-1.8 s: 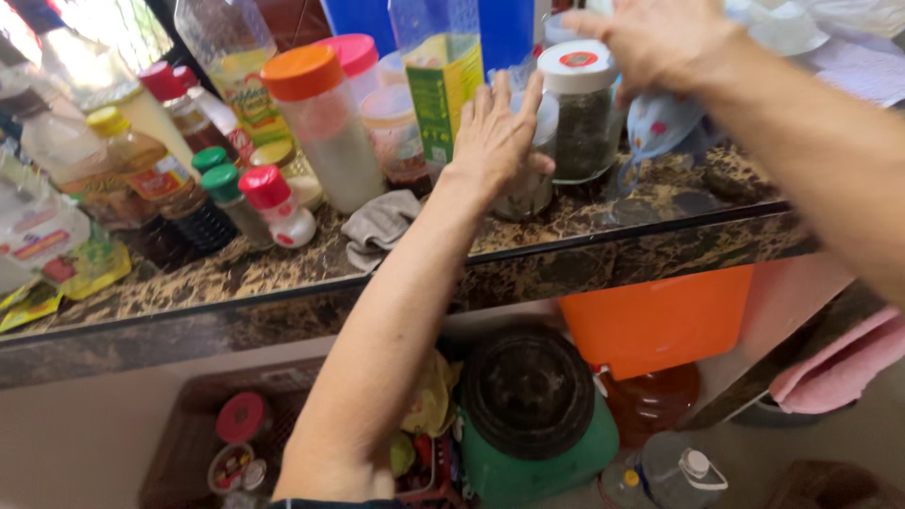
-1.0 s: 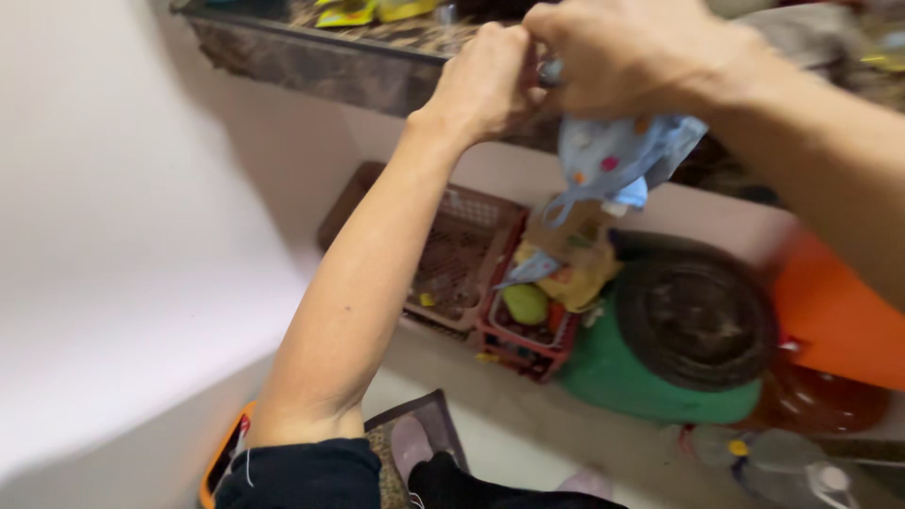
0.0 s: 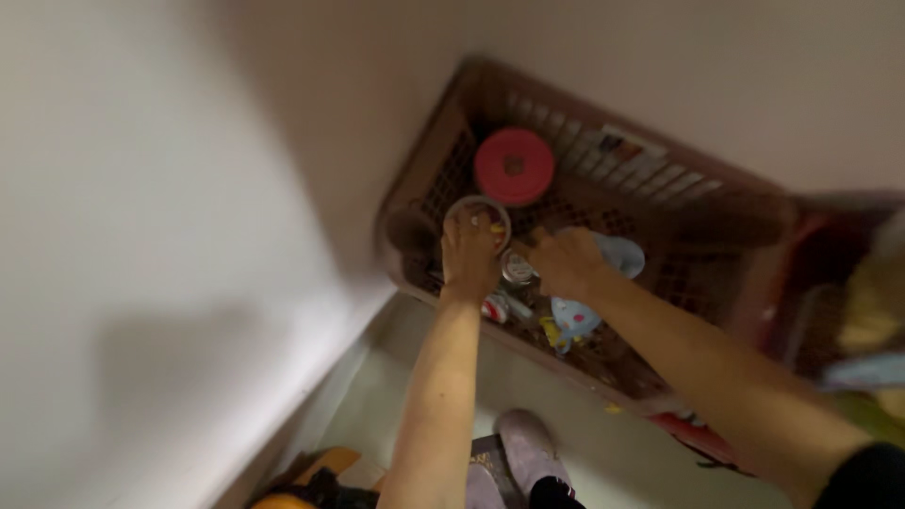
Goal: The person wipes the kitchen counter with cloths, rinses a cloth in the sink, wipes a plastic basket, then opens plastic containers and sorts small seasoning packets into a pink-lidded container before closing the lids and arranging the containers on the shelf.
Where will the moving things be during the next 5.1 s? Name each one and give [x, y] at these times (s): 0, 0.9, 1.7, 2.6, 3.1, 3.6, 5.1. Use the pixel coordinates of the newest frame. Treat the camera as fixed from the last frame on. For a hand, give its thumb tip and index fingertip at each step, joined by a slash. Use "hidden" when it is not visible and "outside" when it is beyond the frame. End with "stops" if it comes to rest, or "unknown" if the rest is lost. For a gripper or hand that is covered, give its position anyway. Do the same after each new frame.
small white tub with printed lid: [478, 226] [482, 252] outside hidden hidden hidden hidden
glass jar with metal lid: [518, 270] [546, 271] hidden hidden hidden hidden hidden
left hand: [497, 256]/[481, 210] [492, 282]/[478, 216] outside unknown
right hand: [547, 287]/[515, 246] [556, 291]/[549, 242] unknown

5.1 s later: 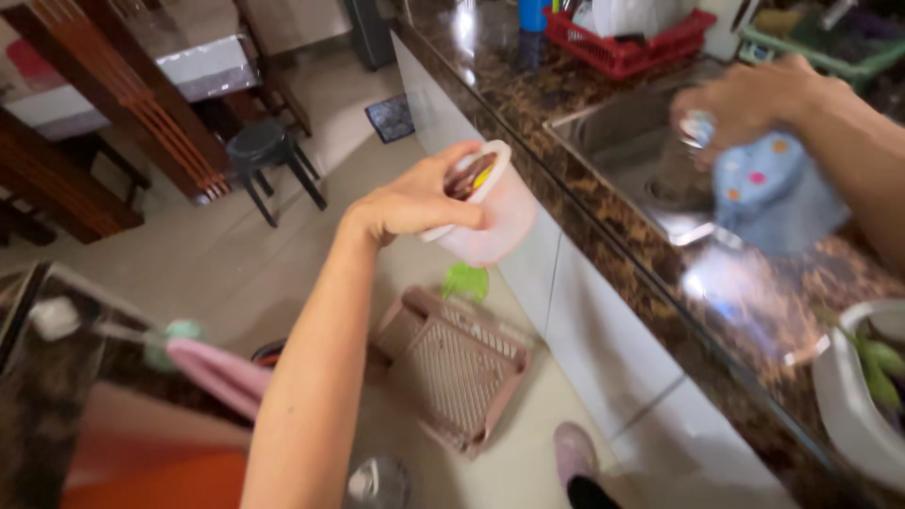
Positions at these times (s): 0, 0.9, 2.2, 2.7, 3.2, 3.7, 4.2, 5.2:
blue cloth with colorful dotted top: [775, 195] [708, 231] [77, 441] outside outside hidden outside outside
small white tub with printed lid: [481, 206] [576, 125] outside outside stops
glass jar with metal lid: [686, 158] [666, 215] hidden hidden hidden hidden hidden hidden
left hand: [483, 222]/[485, 148] [584, 132]/[578, 92] outside outside unknown
right hand: [703, 173]/[677, 120] [682, 230]/[661, 195] outside outside unknown

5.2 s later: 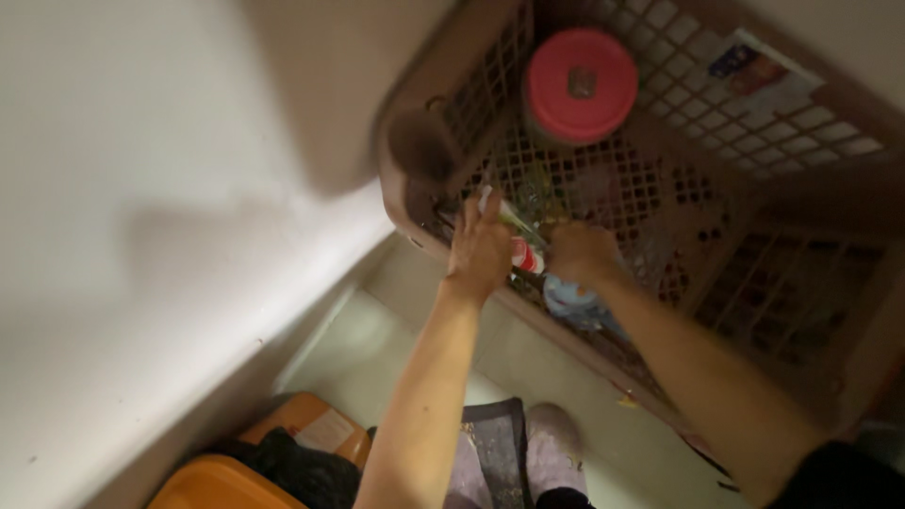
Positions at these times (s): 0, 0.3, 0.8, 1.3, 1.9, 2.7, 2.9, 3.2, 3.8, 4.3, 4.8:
blue cloth with colorful dotted top: [580, 304] [603, 280] [607, 206] [636, 231] hidden hidden hidden hidden hidden hidden hidden
wide pink-lidded container: [580, 89] [580, 89] [600, 87] [635, 117] hidden hidden hidden hidden hidden hidden hidden
clear bag with red and white print: [525, 256] [538, 267] [526, 178] [591, 160] hidden hidden hidden hidden hidden hidden hidden
long white packet with green label: [509, 216] [482, 221] [497, 161] [549, 116] hidden hidden hidden hidden hidden hidden hidden
left hand: [505, 244]/[505, 231] [526, 247]/[522, 245] [514, 171]/[502, 164] [578, 137]/[562, 135] unknown
right hand: [558, 263]/[557, 263] [553, 239]/[538, 214] [617, 123]/[641, 127] [668, 154]/[679, 152] unknown

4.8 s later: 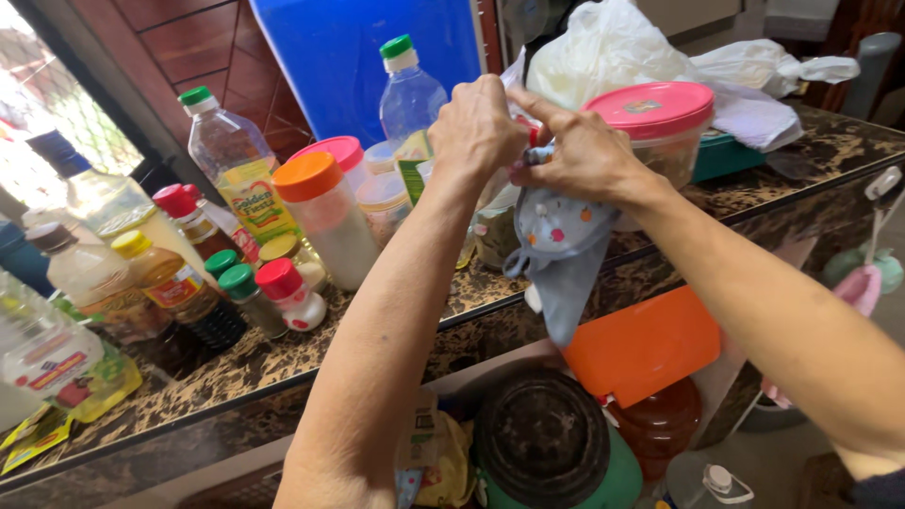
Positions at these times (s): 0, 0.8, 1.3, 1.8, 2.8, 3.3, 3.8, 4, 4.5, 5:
blue cloth with colorful dotted top: [563, 247] [562, 245] [594, 229] [599, 239] [550, 318] [337, 467] outside outside outside outside
clear bag with red and white print: [526, 137] [498, 168] stops
long white packet with green label: [509, 78] [456, 152] [439, 226] [487, 264] [430, 264] stops
left hand: [523, 127]/[493, 98] [467, 129]/[456, 121] [410, 237]/[438, 238] [461, 276]/[472, 276] [432, 305]/[446, 296] [215, 388]/[217, 377] outside outside outside outside
right hand: [515, 182]/[508, 87] [522, 157]/[515, 130] [552, 153]/[544, 102] [541, 152]/[552, 122] [468, 260]/[462, 226] [237, 441]/[227, 409] outside outside outside outside

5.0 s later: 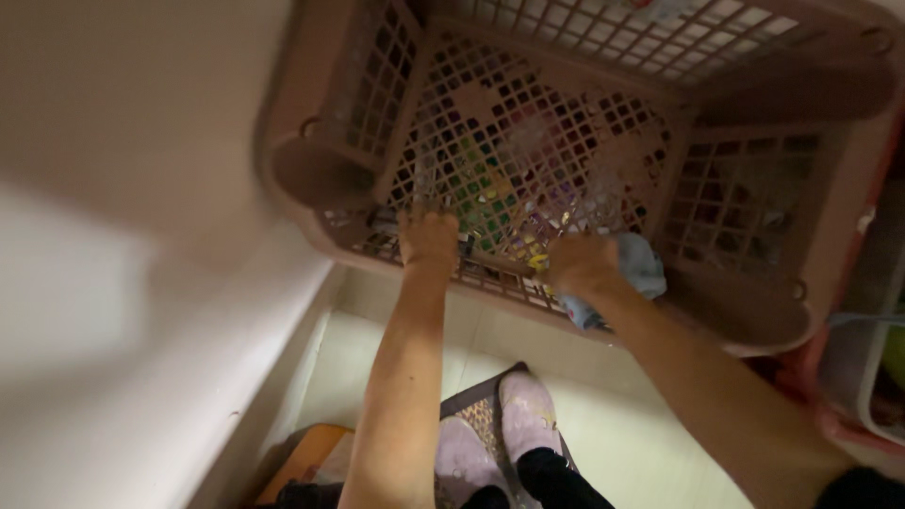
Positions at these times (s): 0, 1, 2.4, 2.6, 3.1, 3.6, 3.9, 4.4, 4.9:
blue cloth with colorful dotted top: [622, 279] outside hidden hidden hidden hidden hidden hidden hidden

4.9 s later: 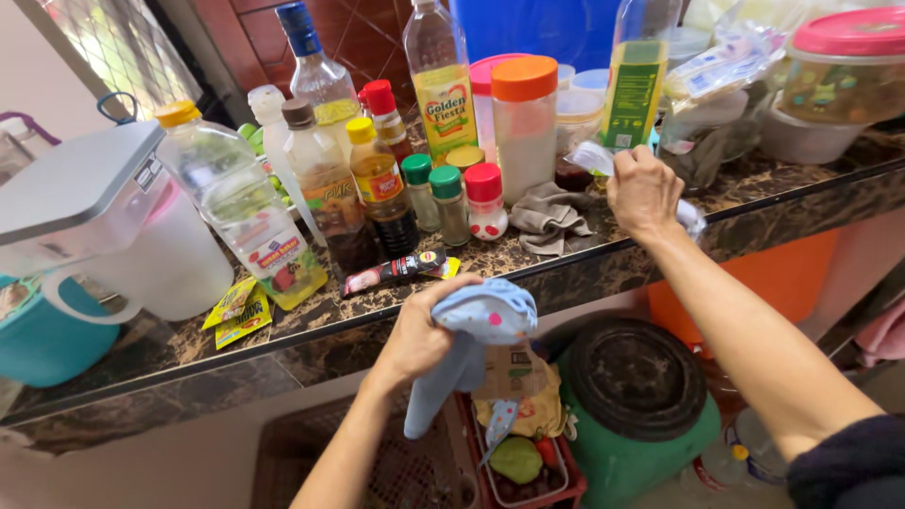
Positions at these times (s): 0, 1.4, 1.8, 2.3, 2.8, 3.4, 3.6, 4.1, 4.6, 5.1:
blue cloth with colorful dotted top: [471, 336] [577, 212] [577, 212] [577, 212] [577, 212] hidden hidden hidden hidden hidden
long white packet with green label: [636, 184] hidden hidden hidden [657, 244] hidden hidden hidden hidden hidden
grey-brown rag: [552, 218] [671, 164] [449, 364] [330, 490] [697, 397] hidden hidden hidden hidden hidden
left hand: [460, 317]/[480, 281] [594, 223]/[582, 191] [401, 312]/[424, 311] [301, 482]/[327, 442] [722, 400]/[735, 359] unknown
right hand: [613, 176]/[619, 170] [710, 168]/[712, 153] [449, 348]/[426, 329] [305, 474]/[288, 463] [718, 380]/[717, 357] unknown

